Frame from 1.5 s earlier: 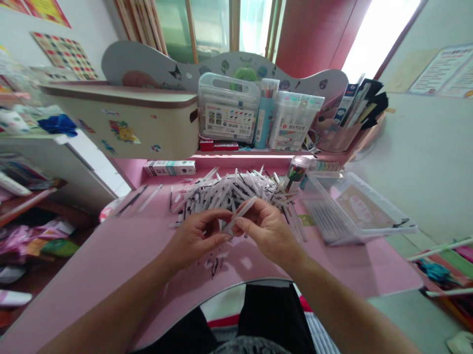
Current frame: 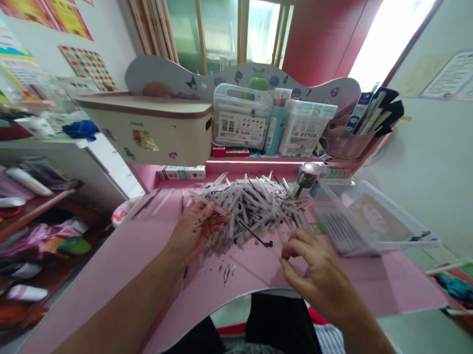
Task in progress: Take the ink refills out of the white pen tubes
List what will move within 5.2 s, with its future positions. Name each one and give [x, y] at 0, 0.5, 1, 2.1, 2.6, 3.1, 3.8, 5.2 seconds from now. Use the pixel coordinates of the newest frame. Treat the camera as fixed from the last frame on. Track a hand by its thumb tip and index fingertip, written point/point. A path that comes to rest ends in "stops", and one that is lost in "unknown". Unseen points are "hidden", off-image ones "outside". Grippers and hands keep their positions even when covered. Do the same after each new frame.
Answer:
white pen tube: [209, 204] [208, 203] [201, 201] [215, 208] [217, 211] stops
black ink refill: [253, 234] [249, 234] [233, 220] hidden hidden hidden hidden hidden
left hand: [218, 203]/[215, 204] [217, 202]/[214, 202] [214, 200]/[211, 203] [221, 204]/[217, 206] [228, 210]/[222, 210] [227, 210]/[224, 208] [232, 215]/[227, 211] [231, 220]/[230, 214]
right hand: [286, 258]/[284, 266] [275, 249]/[274, 256] [261, 233]/[261, 239] [258, 240]/[253, 240] [245, 222]/[241, 218] [245, 221]/[242, 217] [247, 214]/[243, 230] [245, 216]/[245, 233]

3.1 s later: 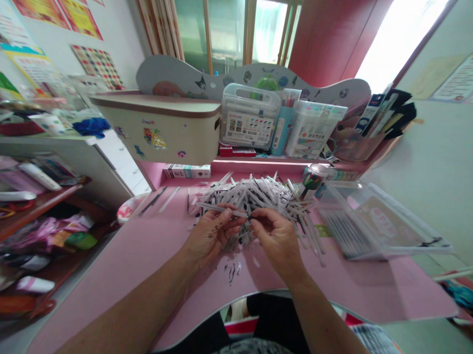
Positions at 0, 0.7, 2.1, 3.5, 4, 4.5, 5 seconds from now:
white pen tube: [225, 210] [224, 212] [223, 212] [163, 189] [170, 193] [176, 195] [184, 190]
left hand: [234, 210]/[231, 208] [239, 215]/[234, 211] [239, 220]/[237, 214] [173, 180]/[176, 183] [174, 183]/[177, 186] [179, 183]/[182, 188] [190, 186]/[195, 188]
right hand: [252, 221]/[249, 217] [255, 214]/[250, 230] [252, 216]/[252, 233] [257, 219]/[256, 214] [267, 215]/[264, 212] [264, 205]/[258, 207] [236, 199]/[240, 194]

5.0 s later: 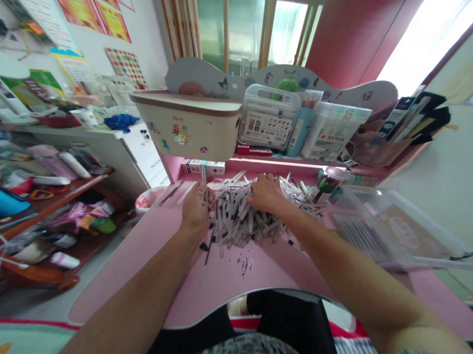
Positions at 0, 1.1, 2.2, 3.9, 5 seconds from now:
white pen tube: [204, 184] [233, 200] [257, 205] [434, 176] hidden
left hand: [210, 180]/[214, 182] [241, 202]/[246, 199] [249, 213]/[257, 209] [218, 185]/[220, 178] [225, 188]/[225, 182]
right hand: [250, 196]/[253, 192] [261, 224]/[256, 217] [272, 198]/[274, 198] [457, 157]/outside [381, 181]/[374, 187]

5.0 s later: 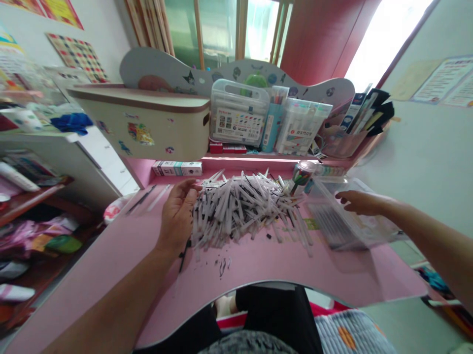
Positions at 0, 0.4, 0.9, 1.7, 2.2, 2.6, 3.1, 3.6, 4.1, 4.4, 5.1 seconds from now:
white pen tube: hidden hidden hidden [252, 208] [207, 204] [207, 202] [213, 202] [216, 205] [223, 205] [220, 203] [239, 216]
black ink refill: hidden hidden hidden hidden hidden hidden [264, 197] [263, 198] [255, 201] hidden hidden
small black pen plug: [268, 236] [268, 236] [268, 236] [268, 236] [268, 236] [268, 236] [268, 236] [268, 236] [268, 236] [268, 233] [262, 218]
left hand: [195, 189]/[196, 183] [194, 189]/[195, 183] [196, 189]/[197, 183] [226, 215]/[231, 202] [216, 204]/[221, 201] [215, 204]/[219, 195] [218, 206]/[225, 201] [218, 207]/[226, 203] [221, 210]/[227, 204] [219, 208]/[223, 203] [226, 218]/[236, 215]
right hand: [345, 171]/[340, 176] [319, 192]/[313, 190] [275, 211]/[268, 206] [273, 202]/[272, 198] [256, 223]/[257, 219] [264, 212]/[263, 217] [297, 193]/[297, 195] [295, 193]/[295, 195] [273, 209]/[269, 210] [269, 234]/[270, 234] [262, 225]/[262, 221]

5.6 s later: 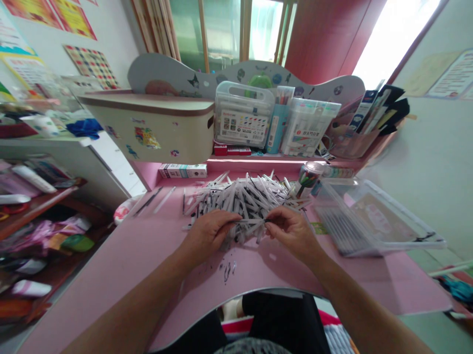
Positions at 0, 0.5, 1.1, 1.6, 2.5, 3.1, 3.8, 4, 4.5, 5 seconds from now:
white pen tube: [245, 221] [246, 222] [246, 222] [248, 225] [249, 225] [248, 226] [224, 200] [216, 194] stops
left hand: [232, 224]/[243, 221] [232, 224]/[242, 221] [232, 225]/[243, 221] [234, 228]/[245, 225] [234, 228]/[244, 224] [234, 228]/[245, 225] [223, 211]/[226, 205] [217, 204]/[215, 200] stops
right hand: [265, 226]/[266, 222] [267, 226]/[265, 222] [266, 223]/[264, 223] [268, 223]/[265, 224] [268, 225]/[266, 224] [268, 224]/[266, 228] [267, 231]/[261, 232] [261, 244]/[255, 245] [265, 240]/[258, 244] [256, 244]/[256, 246]

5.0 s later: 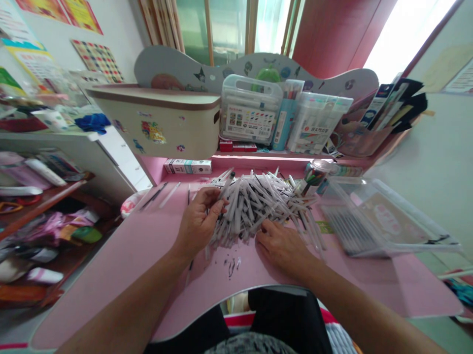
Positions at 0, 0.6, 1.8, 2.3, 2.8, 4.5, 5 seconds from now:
white pen tube: [223, 190] [232, 194] [226, 204] [234, 211] [238, 215] [383, 216] hidden
translucent pen cap: hidden hidden [276, 215] [265, 221] [261, 221] hidden hidden
left hand: [224, 201]/[222, 196] [228, 207]/[232, 197] [232, 206]/[226, 199] [245, 213]/[235, 210] [247, 218]/[242, 213] [224, 200]/[219, 188] [223, 201]/[219, 188]
right hand: [260, 241]/[261, 243] [261, 245]/[258, 248] [277, 216]/[280, 214] [266, 225]/[270, 222] [267, 221]/[270, 223] [371, 196]/[376, 198] unknown

